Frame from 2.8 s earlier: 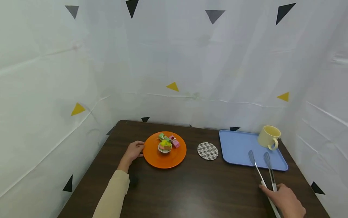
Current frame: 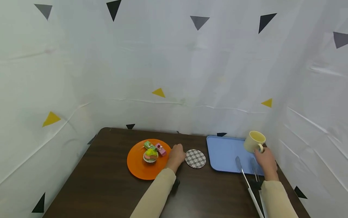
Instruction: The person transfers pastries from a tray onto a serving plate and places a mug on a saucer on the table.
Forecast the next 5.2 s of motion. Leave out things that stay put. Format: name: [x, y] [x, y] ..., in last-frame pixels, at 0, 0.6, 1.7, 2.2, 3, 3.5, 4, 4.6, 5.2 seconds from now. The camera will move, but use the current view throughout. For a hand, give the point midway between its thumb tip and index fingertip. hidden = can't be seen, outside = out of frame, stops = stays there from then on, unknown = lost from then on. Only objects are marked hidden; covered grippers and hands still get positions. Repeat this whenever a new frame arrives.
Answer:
yellow mug: [254, 142] [254, 142] [254, 142] [254, 142] [255, 140] [252, 137] [246, 136] [236, 135] [222, 139]
right hand: [258, 149] [256, 148] [254, 146] [253, 145] [254, 143] [253, 140] [249, 139] [241, 140] [229, 144]

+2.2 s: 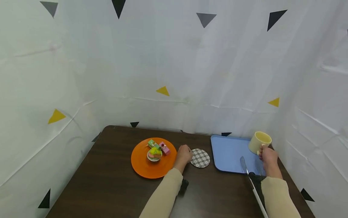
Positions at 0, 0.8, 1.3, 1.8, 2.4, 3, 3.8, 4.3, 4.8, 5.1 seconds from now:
yellow mug: [260, 142] [260, 141] [258, 137] [252, 136] [242, 136] [227, 139] [209, 148] [205, 151] [203, 150] [202, 150]
right hand: [258, 145] [259, 144] [258, 140] [255, 140] [246, 140] [234, 144] [218, 152] [212, 155] [210, 155] [208, 156]

